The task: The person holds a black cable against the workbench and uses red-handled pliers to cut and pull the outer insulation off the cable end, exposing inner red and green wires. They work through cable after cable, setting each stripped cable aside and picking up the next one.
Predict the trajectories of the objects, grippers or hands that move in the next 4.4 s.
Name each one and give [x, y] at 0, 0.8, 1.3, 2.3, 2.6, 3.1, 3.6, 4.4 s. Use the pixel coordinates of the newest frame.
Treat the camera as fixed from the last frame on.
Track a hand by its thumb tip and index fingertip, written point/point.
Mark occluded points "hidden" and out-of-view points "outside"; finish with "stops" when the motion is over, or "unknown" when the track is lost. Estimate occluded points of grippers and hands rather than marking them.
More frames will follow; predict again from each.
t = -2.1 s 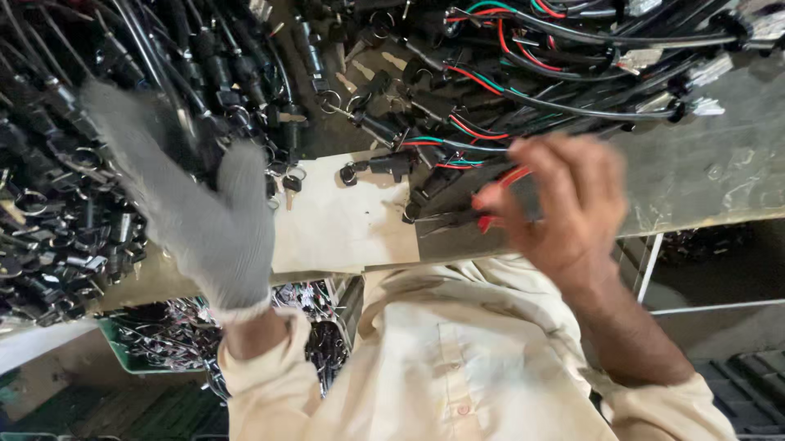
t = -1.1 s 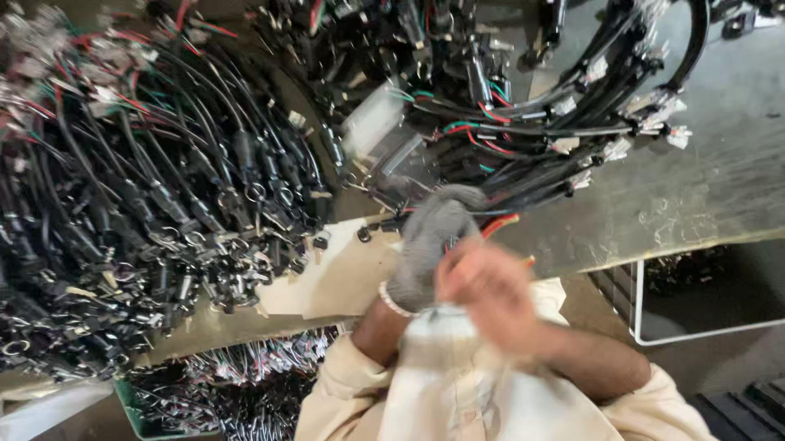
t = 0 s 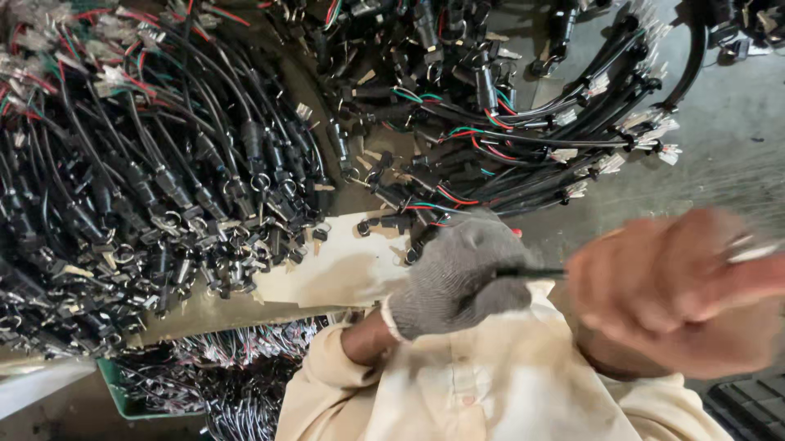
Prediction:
red-handled pliers: [515, 233] [515, 233] [515, 233] [515, 233] [515, 233] [515, 233] [528, 225] [485, 238]
black cable with key switch: [542, 272] [391, 219] [364, 207] [382, 184] [376, 214] [419, 161] [499, 176] [492, 178]
left hand: [512, 289]/[514, 266] [456, 236]/[449, 203] [465, 233]/[435, 195] [469, 256]/[474, 214] [466, 279]/[469, 258] [446, 241]/[453, 213] [448, 255]/[443, 218] [452, 277]/[449, 217]
right hand: outside/[717, 287] [476, 228]/[477, 193] [483, 226]/[470, 192] [467, 248]/[456, 245] [469, 282]/[441, 266] [466, 292]/[487, 234] [528, 262]/[513, 232] [474, 254]/[470, 223]

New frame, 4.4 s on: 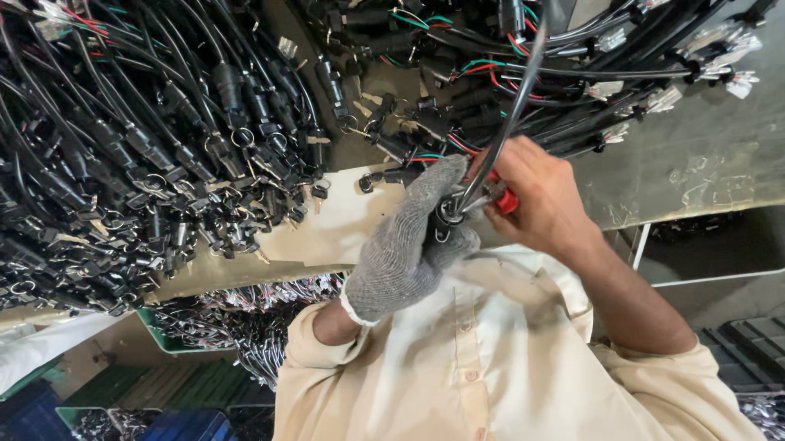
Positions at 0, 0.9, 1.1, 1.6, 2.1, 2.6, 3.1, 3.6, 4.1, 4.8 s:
red-handled pliers: [500, 198] [497, 206] [512, 218] [492, 208] [497, 192] [511, 182] stops
black cable with key switch: [512, 119] [520, 117] [545, 186] [535, 139] hidden hidden hidden hidden hidden hidden
black cable with key switch: hidden hidden hidden hidden hidden hidden [530, 59] [537, 106] [438, 131] [425, 127]
left hand: [461, 237]/[459, 168] [470, 228]/[448, 162] [479, 264]/[473, 186] [463, 228]/[452, 175] [221, 148]/[151, 110] [447, 161]/[438, 110] [468, 90]/[471, 47] [496, 188]/[504, 146] [463, 159]/[496, 140] [442, 194]/[480, 203]
right hand: [488, 207]/[484, 172] [472, 216]/[488, 189] [466, 208]/[485, 194] [476, 217]/[494, 198] [501, 156]/[535, 121] [543, 86]/[563, 59] [570, 67]/[568, 56] [524, 151]/[535, 123] [472, 228]/[454, 227] [500, 223]/[510, 183]

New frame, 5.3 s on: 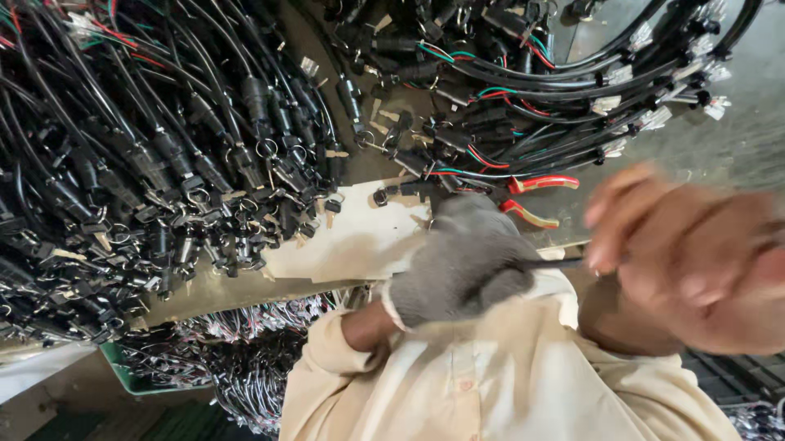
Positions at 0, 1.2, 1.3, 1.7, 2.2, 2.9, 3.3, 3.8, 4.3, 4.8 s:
red-handled pliers: [515, 196] [515, 196] [515, 196] [515, 196] [515, 196] [518, 200] [551, 203] [514, 216] [510, 214] [504, 224]
black cable with key switch: [552, 263] [396, 124] [424, 99] [408, 115] [395, 114] [497, 114] [544, 132] [560, 167] [521, 132] [531, 133]
left hand: [527, 276]/[526, 266] [479, 211]/[471, 163] [475, 212]/[469, 161] [498, 229]/[512, 178] [496, 237]/[497, 226] [462, 207]/[473, 187] [461, 213]/[479, 179] [483, 250]/[477, 182] [474, 240]/[456, 182] [463, 227]/[463, 177]
right hand: [757, 251]/[663, 257] [493, 210]/[487, 177] [501, 203]/[487, 178] [490, 217]/[469, 199] [493, 244]/[454, 206] [498, 218]/[528, 182] [504, 225]/[502, 213] [474, 204]/[504, 192] [488, 225]/[501, 202] [474, 233]/[495, 212]

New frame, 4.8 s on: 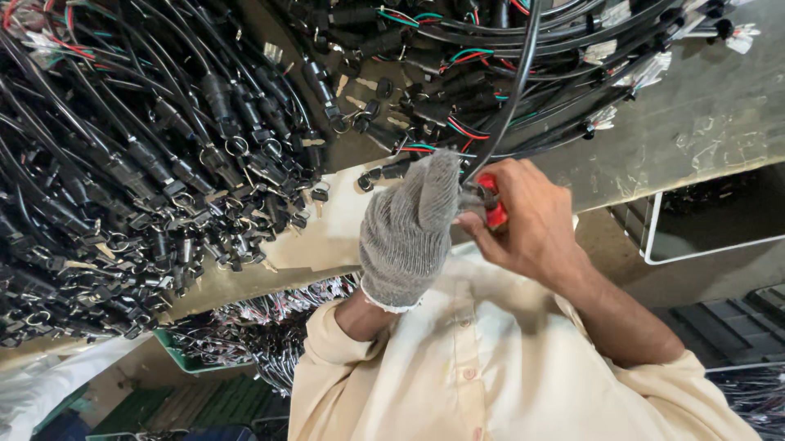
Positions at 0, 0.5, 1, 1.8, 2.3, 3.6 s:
red-handled pliers: [488, 200] [504, 205] [485, 160] [500, 157] stops
black cable with key switch: [515, 92] [569, 174] [400, 91] hidden hidden hidden
black cable with key switch: hidden hidden hidden [491, 14] [442, 25] [230, 169]
left hand: [452, 204]/[440, 151] [468, 247]/[478, 181] [347, 201]/[324, 161] [458, 72]/[446, 22] [385, 140]/[401, 115] [360, 236]/[400, 218]
right hand: [469, 208]/[489, 183] [472, 202]/[488, 181] [463, 179]/[493, 136] [525, 54]/[520, 33] [497, 138]/[520, 108] [449, 216]/[446, 154]

